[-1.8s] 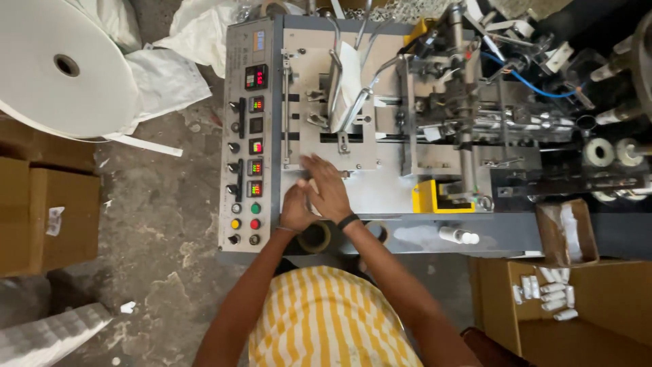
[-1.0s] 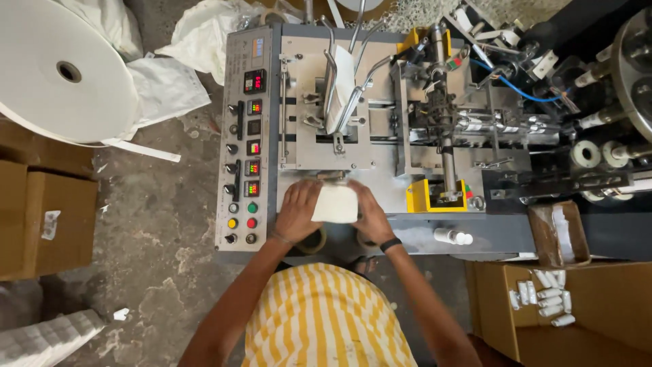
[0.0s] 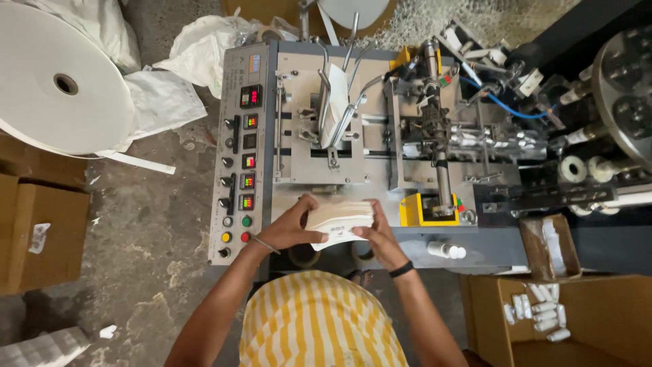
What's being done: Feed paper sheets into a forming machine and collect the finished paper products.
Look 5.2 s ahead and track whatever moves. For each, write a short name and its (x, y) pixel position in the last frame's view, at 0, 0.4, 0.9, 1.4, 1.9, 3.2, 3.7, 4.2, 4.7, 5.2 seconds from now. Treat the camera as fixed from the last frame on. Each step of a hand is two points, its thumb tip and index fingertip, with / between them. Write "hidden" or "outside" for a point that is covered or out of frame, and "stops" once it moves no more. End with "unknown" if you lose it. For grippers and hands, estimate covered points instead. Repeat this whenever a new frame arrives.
stack of white paper blanks: (339, 221) (397, 68) (334, 96) (336, 101) (334, 95) (358, 109) stops
long stack of nested paper cups: (627, 194) (627, 194) (627, 194) (627, 194) (627, 194) outside outside (636, 339) (597, 297) (542, 294)
left hand: (324, 240)/(318, 212) (292, 163)/(283, 152) (293, 208)/(288, 204) (313, 69)/(323, 51) (323, 77)/(335, 62) (339, 229)/(334, 226) (539, 282)/(527, 252) (538, 348)/(529, 327) (572, 267)/(583, 270) (528, 257)/(506, 241)
right hand: (355, 231)/(360, 205) (382, 122)/(434, 80) (350, 118)/(349, 89) (348, 134)/(355, 133) (353, 125)/(351, 121) (628, 194)/(634, 182) outside outside (627, 247)/(590, 233) (514, 241)/(524, 225)

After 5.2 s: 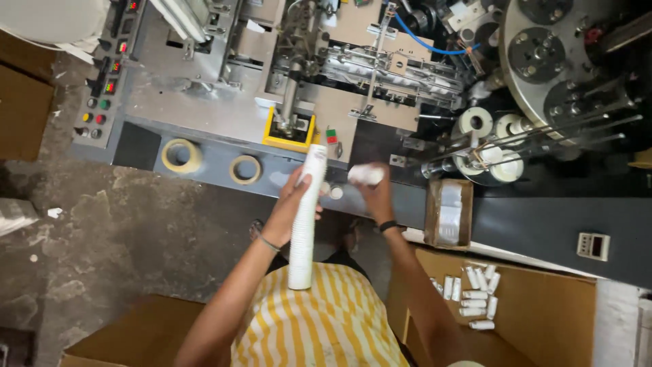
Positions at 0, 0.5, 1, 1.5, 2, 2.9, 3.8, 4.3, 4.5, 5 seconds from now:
long stack of nested paper cups: (305, 217) (243, 228) (256, 236) (318, 243) (285, 250) (339, 210) (293, 235) (294, 234) (296, 235) (305, 239)
short stack of paper cups: hidden hidden hidden hidden (373, 194) hidden (347, 201) stops
left hand: (308, 178)/(311, 166) (243, 191)/(246, 177) (259, 200)/(262, 186) (314, 238)/(336, 232) (294, 238)/(298, 219) (314, 210)/(328, 213) (297, 234)/(294, 229) (300, 228)/(299, 227) (301, 230)/(300, 227) (310, 233)/(308, 231)
right hand: (353, 181)/(370, 167) (324, 203)/(331, 187) (326, 202)/(334, 184) (361, 180)/(337, 179) (357, 197)/(370, 186) (350, 200)/(349, 189) (348, 208)/(360, 190) (354, 206)/(366, 195) (379, 204)/(384, 202) (354, 210)/(365, 200)

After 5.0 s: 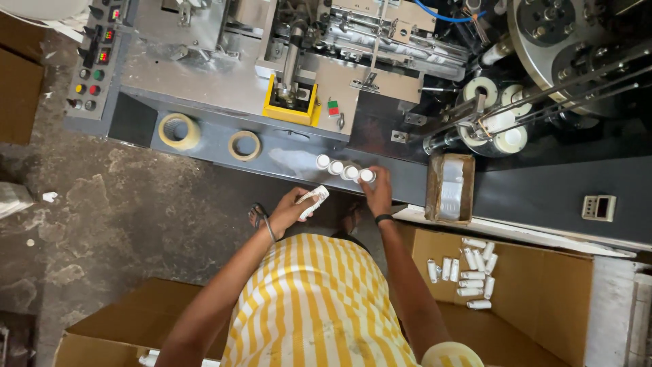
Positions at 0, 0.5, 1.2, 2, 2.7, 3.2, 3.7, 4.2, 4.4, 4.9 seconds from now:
long stack of nested paper cups: (313, 201) (342, 181) (410, 181) (392, 178) (392, 178) (383, 181) stops
small white paper cup bunch: hidden hidden hidden hidden (424, 147) (384, 181) (389, 179) (391, 180) (401, 157) (391, 148)
left hand: (316, 198)/(313, 198) (339, 181)/(337, 177) (332, 164)/(334, 169) (311, 184)/(310, 187) (332, 184)/(331, 186) (295, 191)/(294, 195) (298, 195)/(296, 200) (299, 201)/(296, 204) (298, 205)/(296, 207) (310, 216)/(311, 220)
right hand: (359, 179)/(371, 168) (378, 165)/(382, 160) (392, 183)/(404, 175) (491, 136)/(544, 129) (423, 157)/(433, 125) (379, 187)/(384, 172) (381, 184)/(390, 168) (387, 184)/(394, 168) (394, 163)/(404, 149) (409, 156)/(418, 141)

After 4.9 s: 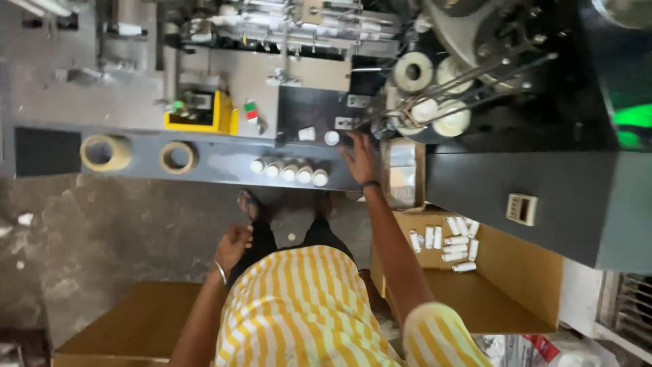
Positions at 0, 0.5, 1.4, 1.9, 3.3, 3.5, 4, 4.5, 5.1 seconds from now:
long stack of nested paper cups: (320, 177) (320, 177) (320, 177) (320, 177) (316, 203) (332, 210) hidden hidden (424, 221)
clear plastic sleeve: hidden (394, 162) (348, 153) (345, 204) (314, 198) (332, 204) hidden hidden (424, 221)
clear plastic sleeve: hidden hidden hidden hidden hidden hidden (407, 172) (388, 200) (318, 219)
left hand: (245, 227)/(250, 228) (322, 203)/(317, 203) (331, 189)/(323, 196) (289, 219)/(293, 223) (327, 195)/(327, 179) (324, 205)/(323, 206) (331, 225)/(327, 221) (366, 205)/(365, 204) (303, 213)/(303, 211)
right hand: (343, 149)/(350, 131) (401, 179)/(399, 177) (334, 197)/(336, 199) (292, 230)/(292, 227) (332, 201)/(326, 187) (314, 234)/(328, 194) (402, 189)/(400, 182) (393, 196)/(393, 191) (324, 205)/(329, 199)

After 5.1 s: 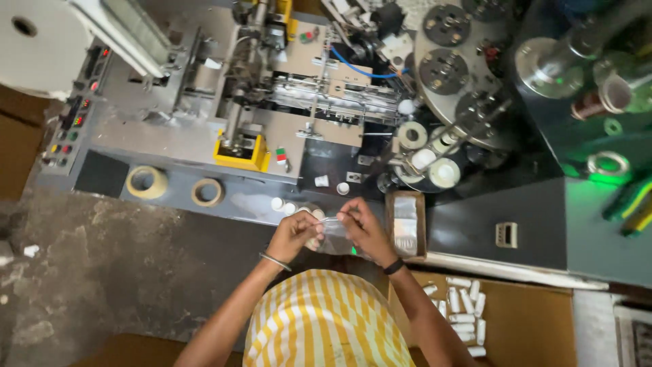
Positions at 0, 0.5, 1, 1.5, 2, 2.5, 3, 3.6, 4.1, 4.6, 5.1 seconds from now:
short stack of paper cups: (317, 214) (317, 214) (317, 214) (316, 215) (320, 229) (325, 249) hidden hidden (440, 275) stops
clear plastic sleeve: (331, 232) (307, 195) (323, 233) (324, 203) (324, 221) (324, 251) hidden hidden (440, 275) stops
clear plastic sleeve: hidden hidden hidden hidden hidden hidden (405, 228) (394, 235) (360, 238) (283, 214) (283, 218)
left hand: (319, 228)/(318, 227) (298, 219)/(287, 220) (309, 245)/(314, 245) (320, 233)/(318, 223) (320, 260)/(316, 257) (335, 222)/(339, 217) (338, 262)/(334, 258) (378, 250)/(370, 244) (360, 238)/(363, 239) (288, 232)/(284, 232) (288, 239)/(294, 242)
right hand: (338, 218)/(342, 215) (295, 232)/(300, 220) (308, 249)/(305, 248) (328, 223)/(328, 219) (305, 262)/(308, 259) (336, 220)/(337, 214) (406, 250)/(404, 246) (398, 233)/(398, 232) (357, 238)/(359, 226) (308, 236)/(312, 231) (291, 240)/(289, 243)

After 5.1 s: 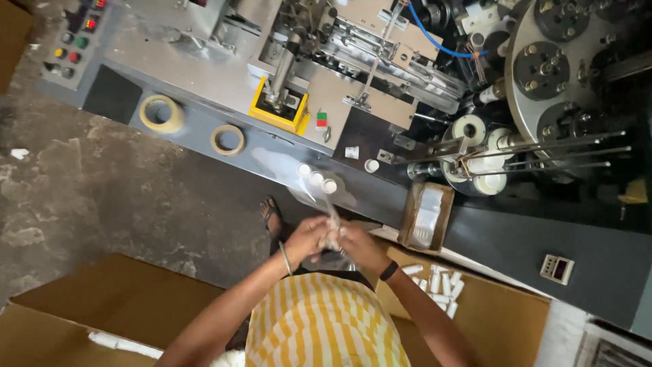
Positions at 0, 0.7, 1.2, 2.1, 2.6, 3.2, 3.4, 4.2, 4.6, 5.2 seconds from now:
short stack of paper cups: (329, 186) (323, 202) (329, 194) (354, 224) (379, 254) hidden hidden hidden hidden hidden
clear plastic sleeve: (326, 204) (325, 197) (332, 197) (355, 227) (380, 259) hidden hidden hidden hidden hidden
clear plastic sleeve: hidden hidden hidden hidden hidden (398, 250) (390, 237) (346, 196) (339, 220) (309, 175)
left hand: (327, 227)/(332, 231) (323, 211)/(327, 198) (324, 215)/(322, 203) (352, 234)/(352, 231) (385, 230)/(388, 211) (394, 256)/(391, 251) (369, 209)/(372, 218) (333, 211)/(327, 212) (325, 228)/(331, 232) (308, 203)/(315, 187)
right hand: (334, 232)/(328, 233) (337, 213)/(336, 205) (344, 202)/(338, 182) (341, 253)/(345, 247) (394, 236)/(394, 223) (390, 265)/(403, 239) (416, 241)/(416, 231) (360, 212)/(355, 217) (329, 238)/(326, 238) (324, 178)/(315, 169)

